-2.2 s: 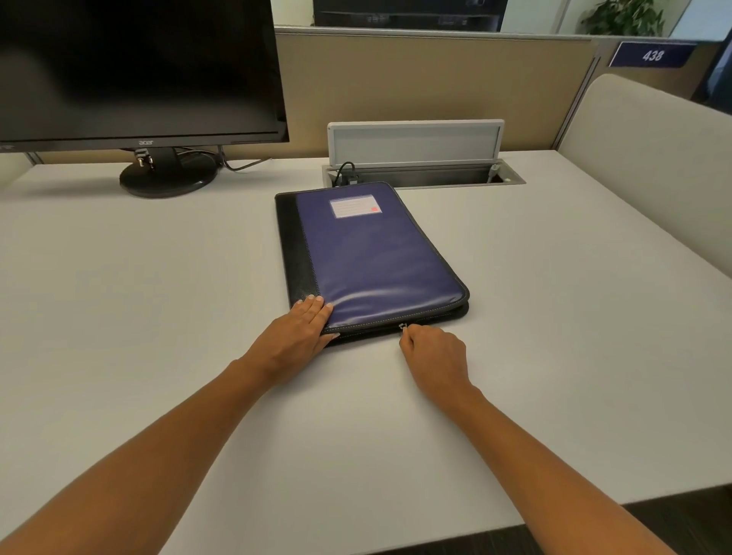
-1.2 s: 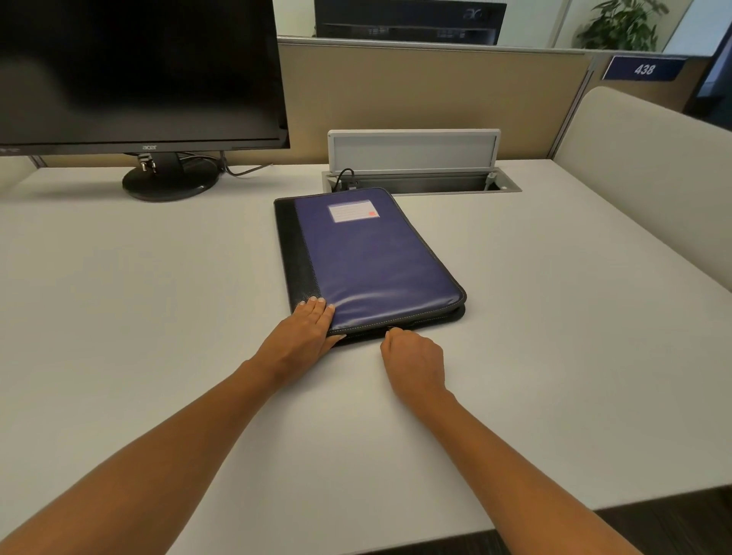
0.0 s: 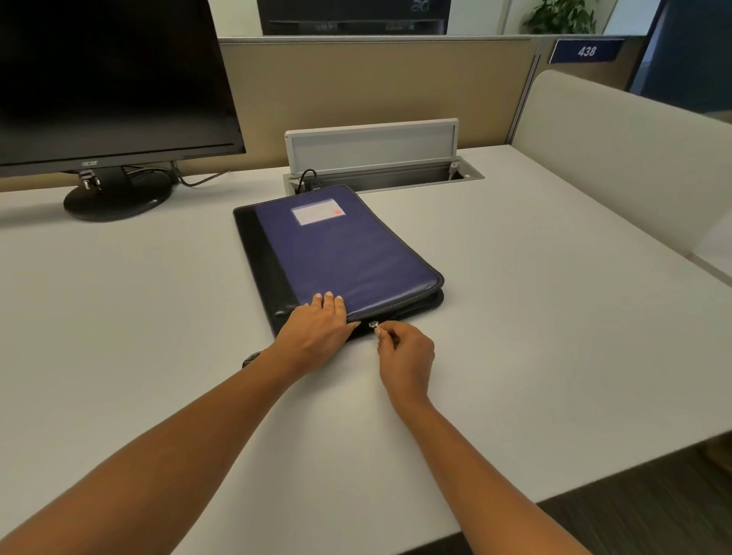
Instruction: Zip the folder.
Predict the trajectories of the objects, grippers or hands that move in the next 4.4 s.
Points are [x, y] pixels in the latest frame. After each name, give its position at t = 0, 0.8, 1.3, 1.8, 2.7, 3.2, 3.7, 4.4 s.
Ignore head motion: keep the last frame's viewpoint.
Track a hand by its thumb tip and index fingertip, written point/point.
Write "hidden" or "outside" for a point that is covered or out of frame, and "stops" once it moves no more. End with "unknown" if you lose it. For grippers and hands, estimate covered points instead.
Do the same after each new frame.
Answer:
blue and black zip folder: [331, 257] [330, 260] [330, 260] [331, 260] [323, 269] [319, 270] [307, 272] [292, 278]
left hand: [355, 325]/[337, 292] [341, 326]/[334, 295] [342, 328]/[334, 296] [339, 328]/[334, 296] [389, 323]/[376, 287] [373, 333]/[366, 297] [365, 340]/[348, 300] [350, 335]/[315, 332]
right hand: [386, 327]/[380, 324] [348, 341]/[343, 336] [349, 335]/[350, 334] [414, 314]/[412, 321] [407, 332]/[404, 334] [419, 317]/[416, 322] [401, 324]/[401, 329] [354, 343]/[353, 343]

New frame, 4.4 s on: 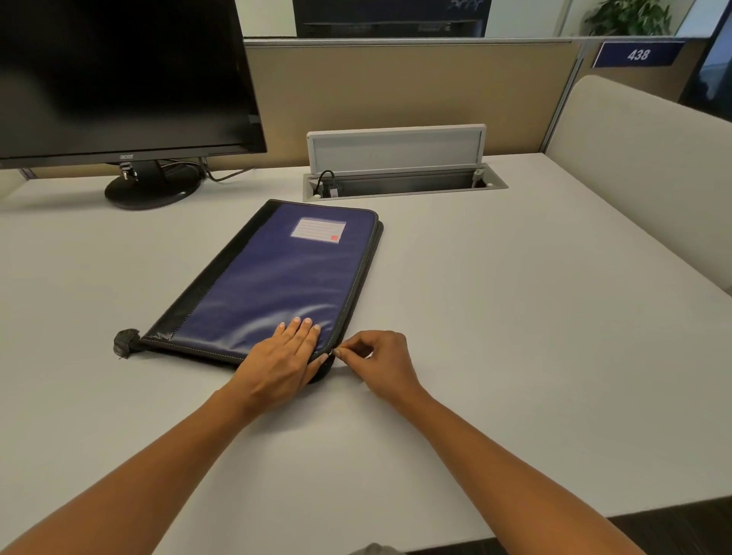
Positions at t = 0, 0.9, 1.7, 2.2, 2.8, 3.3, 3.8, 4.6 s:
blue and black zip folder: [281, 279] [275, 274] [260, 254] [251, 251] [254, 247] stops
left hand: [328, 341]/[304, 333] [305, 334]/[297, 329] [261, 276]/[270, 274] [248, 270]/[260, 270] [256, 274]/[263, 268] [254, 269]/[267, 264] [276, 275]/[274, 270] [275, 265]/[273, 258]
right hand: [336, 348]/[337, 348] [327, 339]/[321, 341] [290, 280]/[288, 279] [276, 284]/[275, 278] [280, 277]/[281, 274] [300, 252]/[298, 251] [307, 261]/[301, 264] [309, 263]/[308, 265]

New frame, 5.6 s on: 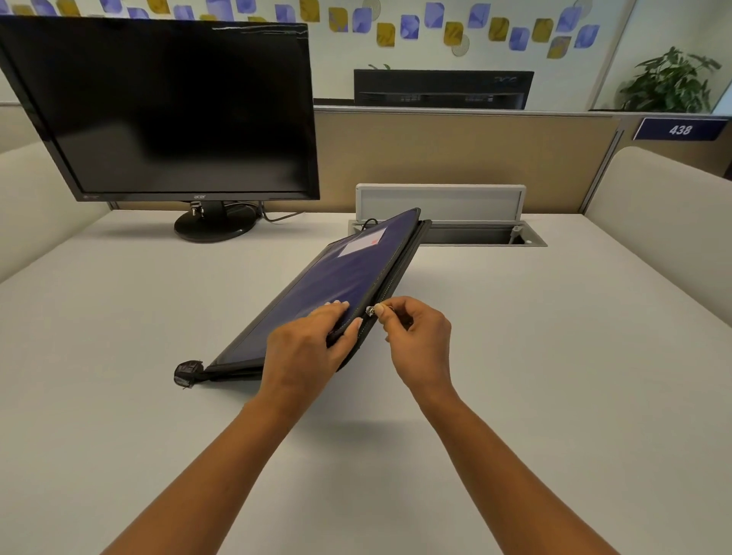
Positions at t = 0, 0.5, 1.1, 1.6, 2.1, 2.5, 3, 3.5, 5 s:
blue and black zip folder: [323, 295] [322, 293] [325, 309] [322, 327] [322, 326] [322, 329] [323, 329] [320, 325] [302, 346]
left hand: [354, 331]/[342, 309] [348, 312]/[336, 308] [345, 358]/[333, 349] [352, 405]/[342, 362] [349, 387]/[338, 355] [336, 395]/[328, 360] [350, 380]/[330, 347] [334, 364]/[320, 340] [353, 380]/[350, 342]
right hand: [380, 301]/[375, 302] [360, 314]/[355, 311] [387, 315]/[386, 313] [378, 370]/[379, 375] [381, 371]/[387, 382] [383, 368]/[389, 380] [381, 367]/[388, 387] [339, 379]/[344, 393] [426, 366]/[437, 386]

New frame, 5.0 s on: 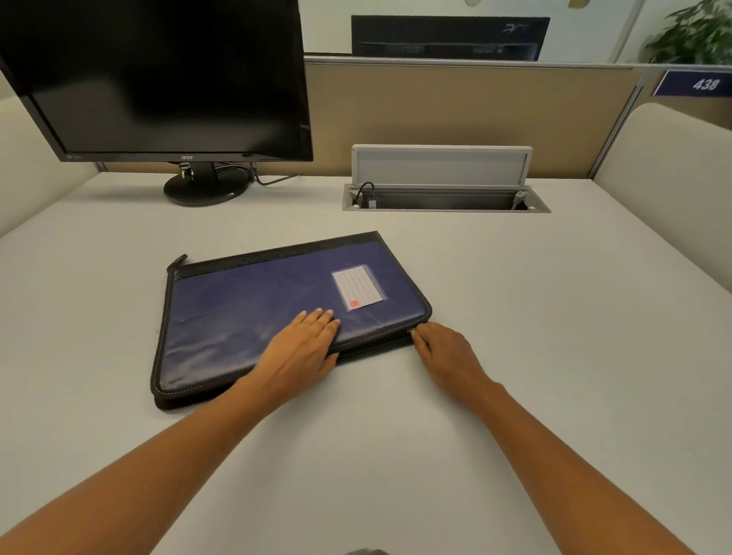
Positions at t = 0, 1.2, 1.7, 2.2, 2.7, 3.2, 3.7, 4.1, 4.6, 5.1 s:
blue and black zip folder: [289, 310] [264, 314] [261, 314] [262, 314] [263, 315] [263, 317] [266, 314] [263, 316] [301, 324] [343, 326]
left hand: [341, 345]/[339, 307] [375, 366]/[348, 345] [400, 341]/[369, 326] [402, 345]/[367, 310] [402, 347]/[366, 306] [402, 352]/[367, 307] [396, 337]/[371, 305] [288, 315]/[279, 289] [313, 318]/[309, 293] [343, 316]/[337, 290]
right hand: [416, 331]/[425, 351] [401, 329]/[396, 328] [406, 324]/[403, 325] [401, 281]/[401, 286] [398, 262]/[398, 269] [396, 260]/[399, 265] [398, 287]/[397, 284] [332, 352]/[339, 326] [401, 340]/[386, 309] [452, 286]/[450, 268]

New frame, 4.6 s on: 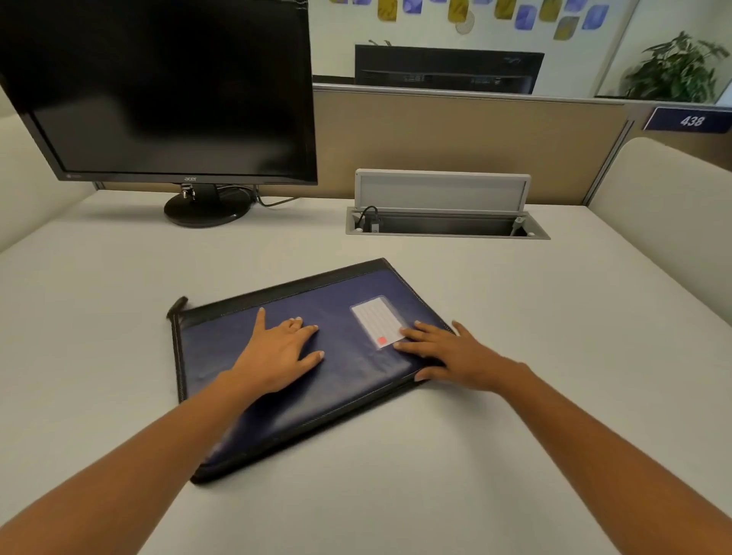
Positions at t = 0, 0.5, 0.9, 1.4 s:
blue and black zip folder: [309, 355] [351, 356] [346, 353] [369, 330]
left hand: [322, 349]/[316, 321] [352, 347]/[345, 319] [314, 326]/[289, 316] [332, 338]/[288, 315]
right hand: [412, 372]/[395, 339] [460, 315]/[456, 297] [412, 345]/[439, 325] [420, 304]/[427, 288]

